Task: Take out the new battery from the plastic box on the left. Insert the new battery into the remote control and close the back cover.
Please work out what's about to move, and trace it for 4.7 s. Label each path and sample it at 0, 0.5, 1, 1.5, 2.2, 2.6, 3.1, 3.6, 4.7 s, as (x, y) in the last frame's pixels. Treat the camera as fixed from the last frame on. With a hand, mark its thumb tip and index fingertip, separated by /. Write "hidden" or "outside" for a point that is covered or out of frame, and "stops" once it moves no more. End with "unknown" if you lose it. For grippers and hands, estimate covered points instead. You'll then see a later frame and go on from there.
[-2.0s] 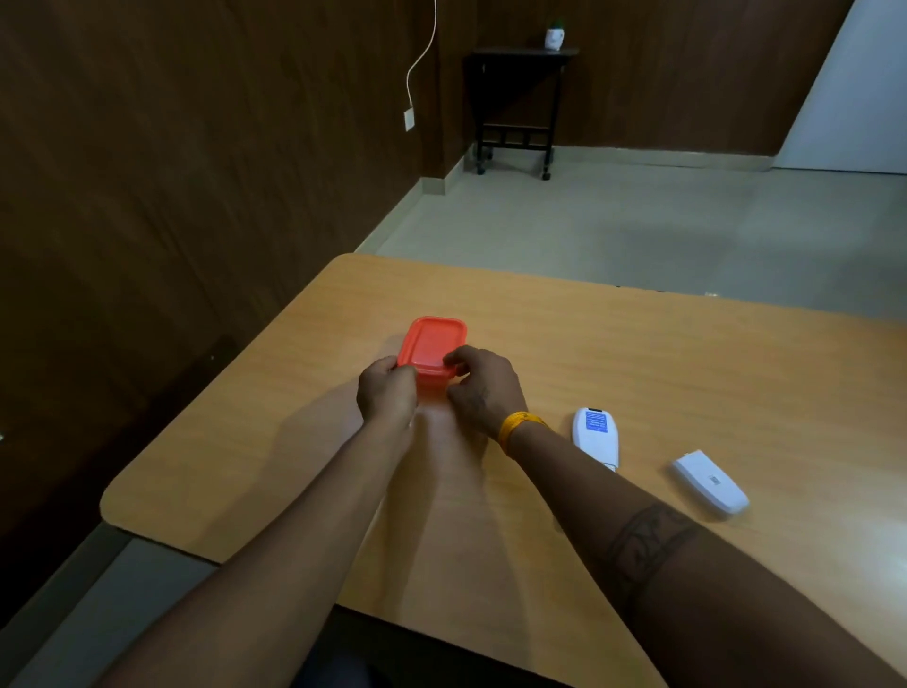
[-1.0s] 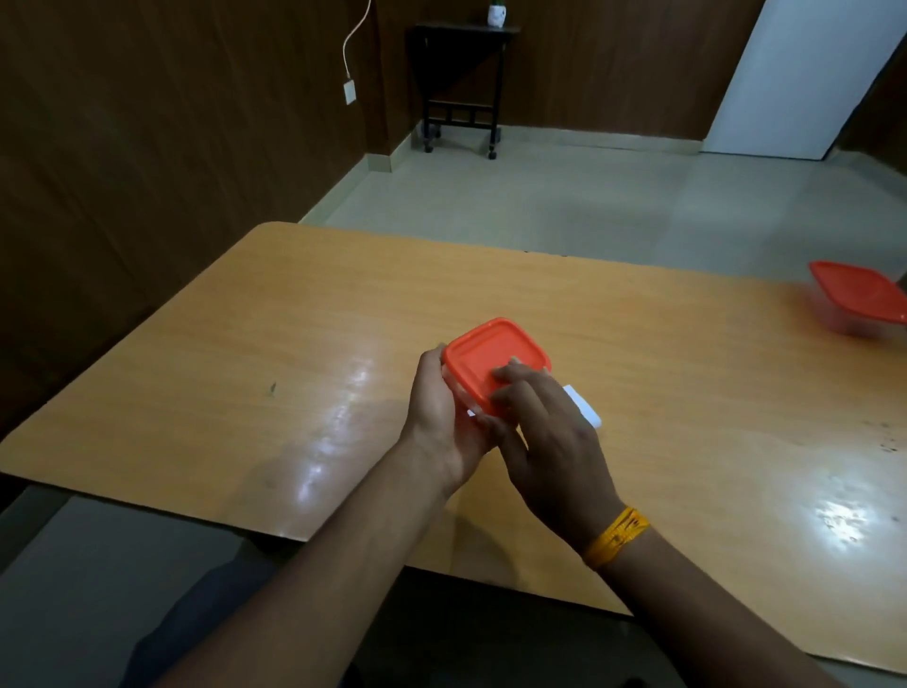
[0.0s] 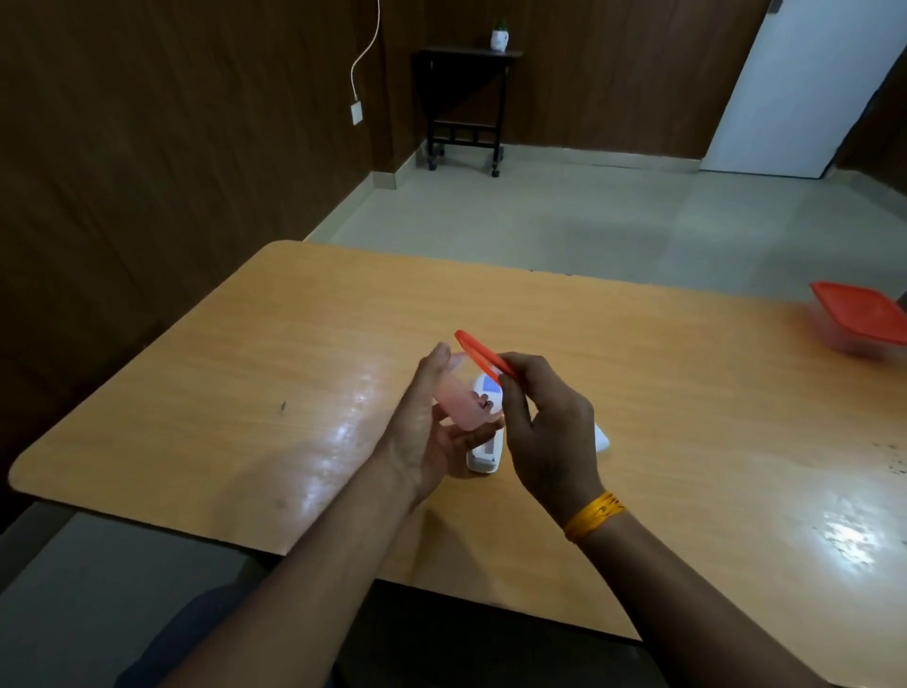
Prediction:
small red plastic lid: (486, 356) (422, 349) (410, 389) stops
small clear plastic box: (465, 396) (348, 391) (325, 395) (317, 404) stops
blue battery: hidden (370, 391) (346, 391) (352, 382) (347, 385) (387, 381) (496, 408) (503, 420) (474, 441)
blue battery: hidden (377, 393) (357, 396) hidden hidden (377, 356) (476, 400) hidden hidden
left hand: (450, 350)/(470, 365) (315, 365)/(331, 366) (290, 386)/(283, 376) (351, 387)/(330, 394) (332, 392)/(338, 391) (385, 370)/(381, 361) (481, 410)/(481, 404) (454, 412)/(457, 423) (479, 434)/(466, 434)
right hand: (510, 375)/(501, 361) (469, 322)/(462, 318) (442, 352)/(443, 342) (373, 379)/(376, 375) (364, 376)/(367, 371) (398, 389)/(387, 360) (500, 410)/(500, 400) (510, 413)/(512, 407) (480, 428)/(484, 420)

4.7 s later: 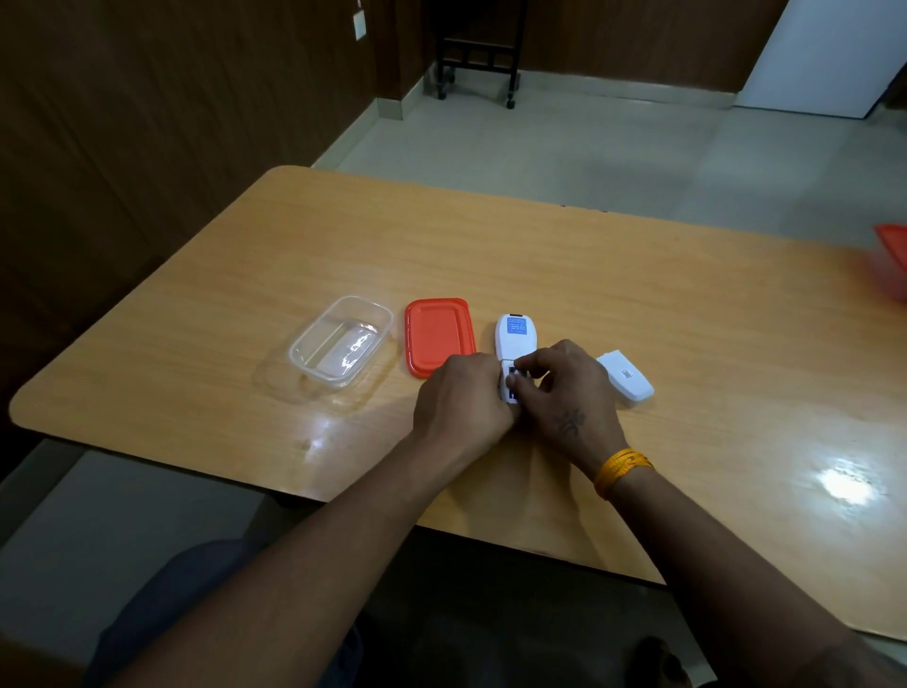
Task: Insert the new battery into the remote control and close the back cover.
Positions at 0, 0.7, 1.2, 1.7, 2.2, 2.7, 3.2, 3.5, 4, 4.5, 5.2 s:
blue battery: hidden (477, 369) (517, 377) (527, 375) (524, 377) (521, 380) (521, 379) (524, 386) hidden hidden hidden
white remote control: (516, 357) (516, 357) (516, 357) (516, 357) (516, 357) (516, 357) (516, 357) (516, 357) (527, 363) (538, 331) (551, 326)
white remote battery cover: (626, 376) (626, 376) (626, 376) (626, 376) (626, 376) (626, 376) (626, 376) (615, 370) (607, 372) (593, 371) (560, 364)
left hand: (517, 379)/(501, 379) (480, 358)/(501, 353) (503, 359)/(509, 355) (527, 399)/(506, 353) (524, 399)/(506, 372) (519, 395)/(504, 362) (522, 401)/(501, 363) (520, 360)/(487, 358) (535, 376)/(500, 363) (554, 352)/(534, 347) (535, 303)/(554, 296)
right hand: (516, 373)/(519, 364) (544, 367)/(541, 356) (510, 388)/(514, 363) (542, 372)/(541, 367) (520, 376)/(516, 375) (519, 394)/(534, 389) (518, 383)/(536, 377) (592, 372)/(611, 359) (608, 387)/(631, 374) (605, 380)/(616, 369) (567, 372)/(583, 334)

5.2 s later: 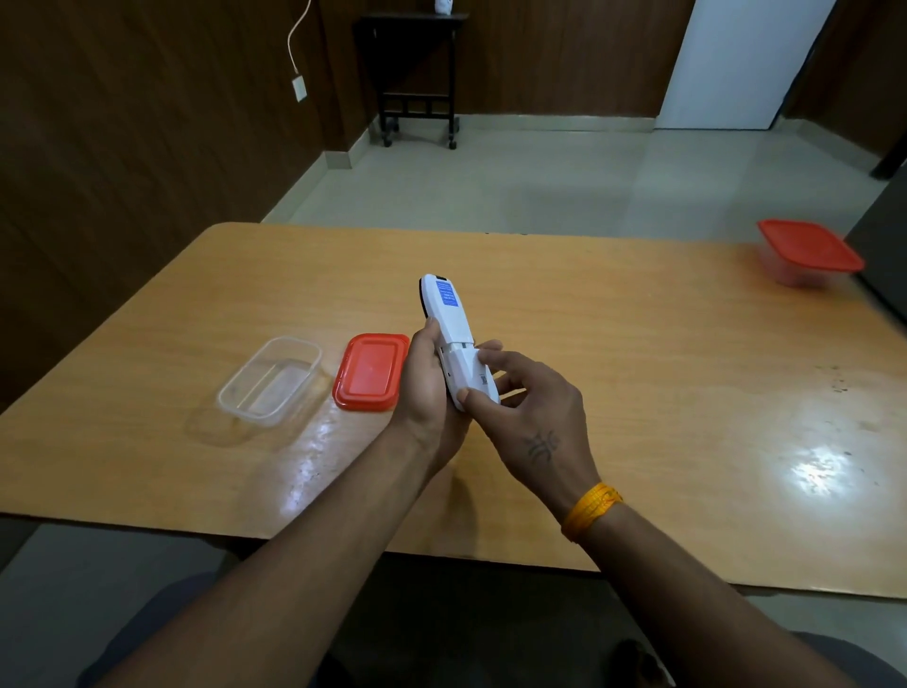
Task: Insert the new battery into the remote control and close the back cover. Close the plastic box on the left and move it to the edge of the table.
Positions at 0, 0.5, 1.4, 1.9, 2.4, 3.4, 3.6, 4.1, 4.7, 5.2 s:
small red plastic lid: (371, 370) (371, 370) (371, 370) (371, 370) (371, 370) (371, 370) (372, 363) (372, 338) (285, 341) (286, 369)
small clear plastic box: (271, 382) (271, 382) (271, 382) (271, 382) (271, 382) (271, 382) (271, 382) (271, 382) (271, 382) (271, 402)
white remote control: (456, 342) (450, 337) (444, 346) (463, 335) (507, 362) (515, 375) stops
white remote battery cover: (471, 376) (463, 371) (457, 379) (476, 367) (521, 385) (523, 398) stops
left hand: (439, 323)/(462, 315) (418, 312)/(475, 331) (418, 320)/(471, 345) (437, 319)/(480, 337) (484, 380)/(489, 366) (369, 337)/(380, 338) (372, 353)/(376, 344) (341, 319)/(354, 329) (235, 334)/(232, 338) (230, 374)/(226, 385)
right hand: (468, 382)/(482, 346) (458, 383)/(471, 340) (450, 391)/(463, 352) (467, 375)/(480, 352) (503, 378)/(525, 371) (405, 381)/(424, 367) (394, 369)/(411, 355) (365, 347)/(362, 354) (337, 327)/(343, 316) (304, 344)/(322, 339)

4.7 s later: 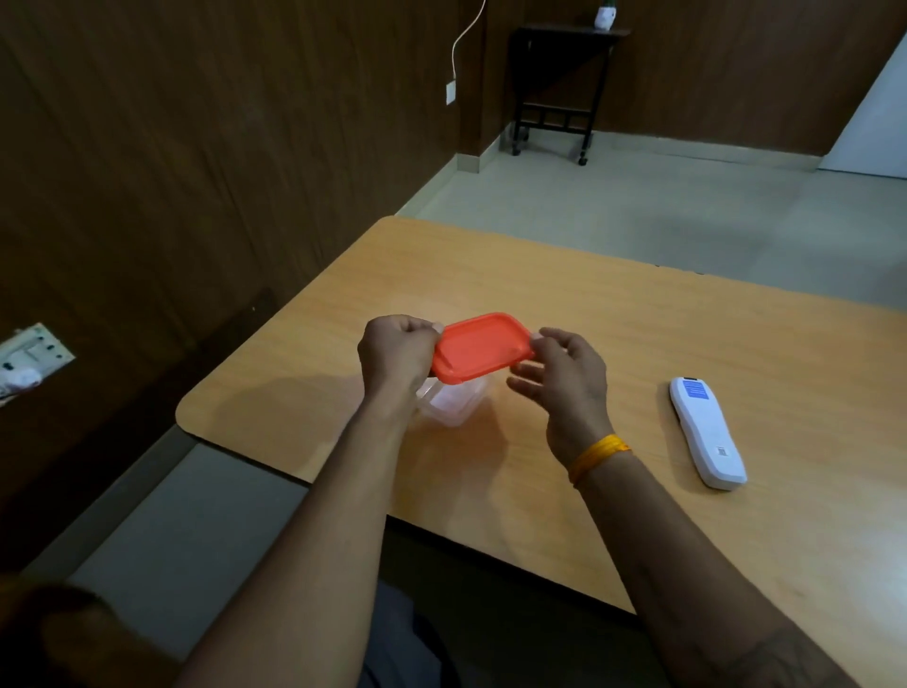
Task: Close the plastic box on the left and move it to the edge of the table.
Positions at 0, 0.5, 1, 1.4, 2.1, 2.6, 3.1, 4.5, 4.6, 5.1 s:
small red plastic lid: (480, 346) (466, 372) (459, 369) (459, 369) (481, 348) (498, 355) (488, 374) (246, 359) stops
small clear plastic box: (453, 396) (452, 402) (455, 397) (460, 398) (480, 379) (496, 377) (487, 396) (246, 387) (245, 385) (239, 386)
left hand: (437, 331)/(438, 335) (423, 367)/(417, 376) (415, 378)/(423, 372) (439, 359)/(423, 375) (449, 310)/(456, 354) (471, 316)/(479, 362) (472, 302)/(478, 352) (216, 352)/(218, 348) (218, 352)/(218, 347) (203, 335)/(187, 319)
right hand: (536, 343)/(539, 333) (488, 351)/(504, 349) (476, 337)/(496, 341) (483, 348)/(493, 353) (516, 317)/(490, 371) (533, 301)/(511, 355) (511, 311)/(507, 368) (279, 355)/(290, 358) (278, 353)/(289, 356) (318, 339)/(308, 353)

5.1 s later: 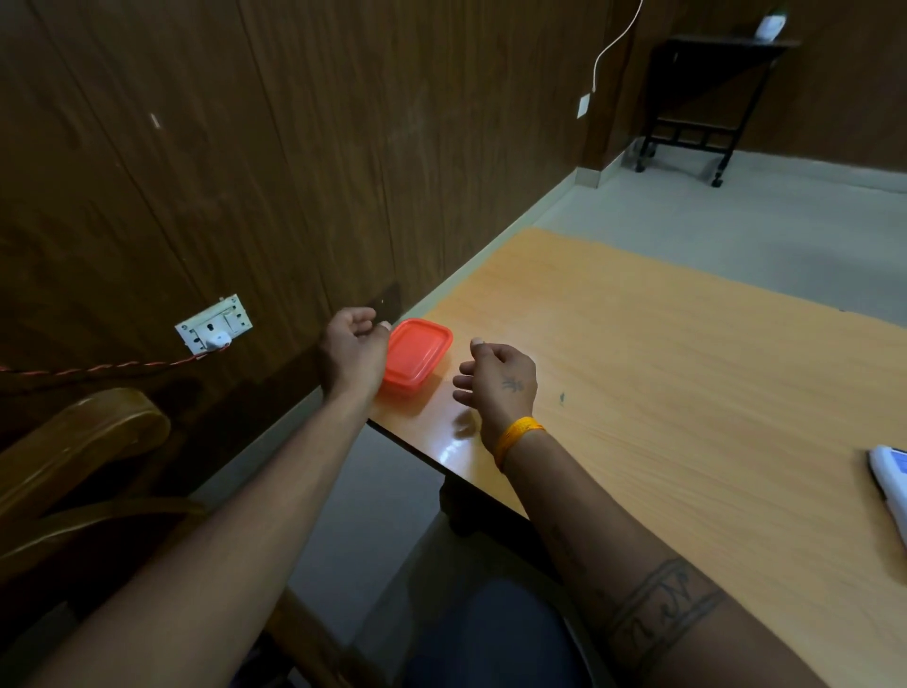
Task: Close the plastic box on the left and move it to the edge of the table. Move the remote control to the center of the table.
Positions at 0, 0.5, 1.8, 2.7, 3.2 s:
white remote control: (893, 485) (893, 485) outside (878, 364) (880, 345)
white remote battery cover: outside outside (904, 455) (864, 385) (874, 363)
left hand: (382, 325)/(369, 308) (667, 369)/(675, 364) (885, 440)/(906, 415) (855, 366)/(872, 356) (860, 349)/(868, 332)
right hand: (482, 342)/(470, 354) (725, 381)/(705, 383) outside (889, 376)/(885, 362) (897, 358)/(898, 342)

